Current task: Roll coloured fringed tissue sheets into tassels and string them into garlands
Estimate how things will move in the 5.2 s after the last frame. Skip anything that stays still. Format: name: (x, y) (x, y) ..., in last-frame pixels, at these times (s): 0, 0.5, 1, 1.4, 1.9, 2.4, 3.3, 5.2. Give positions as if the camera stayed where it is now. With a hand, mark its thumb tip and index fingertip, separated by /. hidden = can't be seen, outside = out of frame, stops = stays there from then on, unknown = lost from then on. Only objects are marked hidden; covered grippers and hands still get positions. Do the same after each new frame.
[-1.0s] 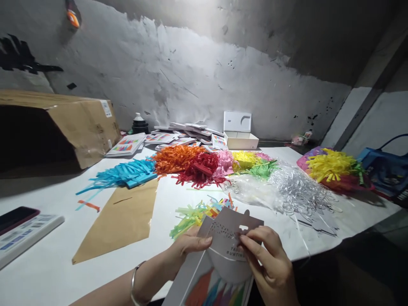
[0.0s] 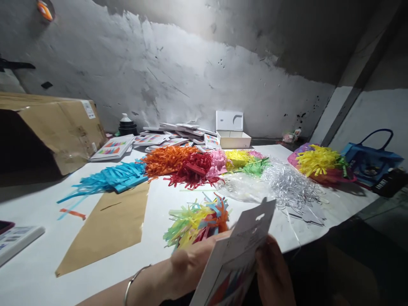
white tassel bunting packaging box: (233, 259) (236, 253) (229, 269) (230, 268) (220, 282) (227, 288) (240, 290) (210, 260)
left hand: (198, 240)/(241, 236) (223, 240)/(218, 246) (209, 278)/(205, 287) (209, 289)/(203, 297) (200, 305)/(221, 253) (214, 276)/(232, 249) outside/(231, 249) (184, 245)/(184, 245)
right hand: (256, 253)/(257, 229) (329, 241)/(329, 224) (259, 246)/(260, 225) (250, 248)/(248, 232) (246, 254)/(241, 234) (242, 291)/(239, 279) (239, 305)/outside unknown

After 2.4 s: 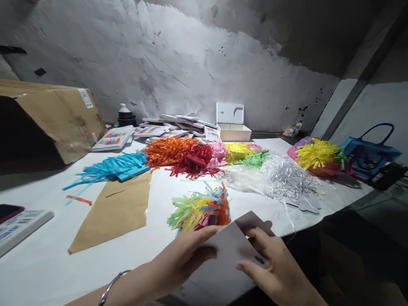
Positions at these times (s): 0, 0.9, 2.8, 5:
white tassel bunting packaging box: (226, 263) (239, 264) (210, 241) (213, 234)
left hand: (215, 253)/(231, 231) (232, 289)/(231, 230) (187, 228)/(186, 229) (195, 226)/(197, 235)
right hand: (240, 266)/(237, 256) (238, 277)/(236, 279) unknown

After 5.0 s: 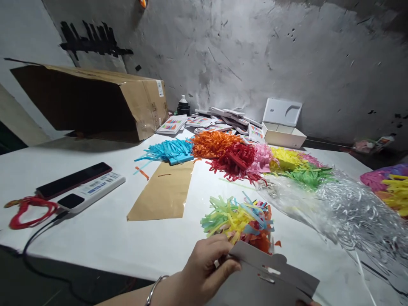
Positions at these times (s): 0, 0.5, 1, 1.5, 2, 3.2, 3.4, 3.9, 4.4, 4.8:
white tassel bunting packaging box: (265, 285) (260, 287) (258, 286) (254, 288) (248, 293) (249, 296) (248, 295) (252, 296) (253, 302) outside
left hand: (240, 257)/(240, 270) (239, 259)/(241, 281) (244, 248)/(251, 257) (241, 249)/(248, 259) (247, 254)/(258, 238) (249, 253)/(261, 229) (250, 252)/(263, 228) (253, 254)/(259, 227) (249, 242)/(248, 262) (246, 248)/(247, 265)

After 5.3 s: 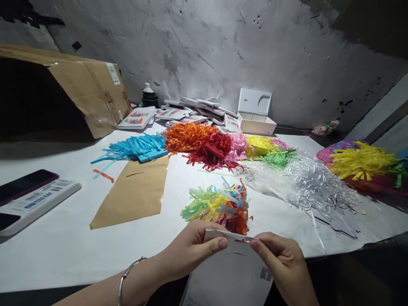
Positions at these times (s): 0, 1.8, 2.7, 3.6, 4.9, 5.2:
brown paper sheet: (134, 191) (136, 203) (129, 201) (117, 187) (135, 195) (136, 205)
left hand: (230, 238)/(232, 248) (133, 172)/(131, 168) (123, 171)/(120, 169) (113, 169)/(133, 170) (121, 155)/(133, 158) (165, 177)/(171, 173)

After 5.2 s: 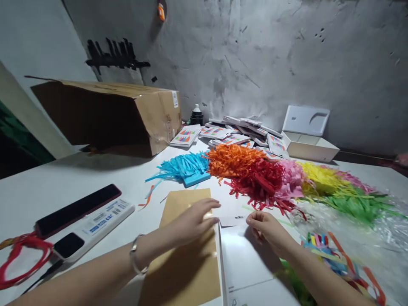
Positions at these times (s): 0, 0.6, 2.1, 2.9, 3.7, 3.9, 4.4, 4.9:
white tassel bunting packaging box: (250, 265) (253, 268) (252, 273) (253, 274) (246, 298) outside (250, 286) (253, 257)
multicoloured bunch of tissue tassels: (331, 268) (331, 268) (331, 268) (331, 268) (331, 268) (331, 268) outside (357, 302)
right hand: (244, 219)/(250, 225) (241, 221)/(246, 228) (239, 222)/(242, 225) (262, 229)/(257, 228) (298, 262)/(293, 262) outside outside outside/(321, 291)

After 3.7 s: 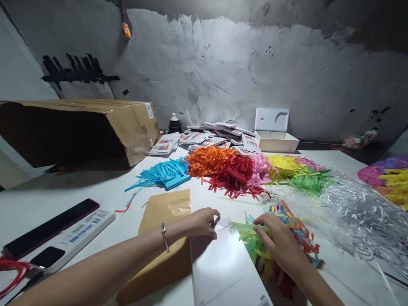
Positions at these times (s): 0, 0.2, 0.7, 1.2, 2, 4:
white tassel bunting packaging box: (223, 268) (222, 268) (206, 237) (221, 230) (216, 215) hidden
multicoloured bunch of tissue tassels: (280, 240) (280, 240) (287, 244) (286, 238) (253, 270) hidden
left hand: (216, 241)/(219, 224) (216, 235)/(213, 227) (160, 215)/(146, 224) (191, 214)/(190, 206) (229, 246)/(243, 219) unknown
right hand: (255, 226)/(253, 228) (288, 258)/(283, 253) (266, 262)/(265, 248) (273, 256)/(263, 237) (269, 289)/(252, 273) (314, 275)/(302, 250)

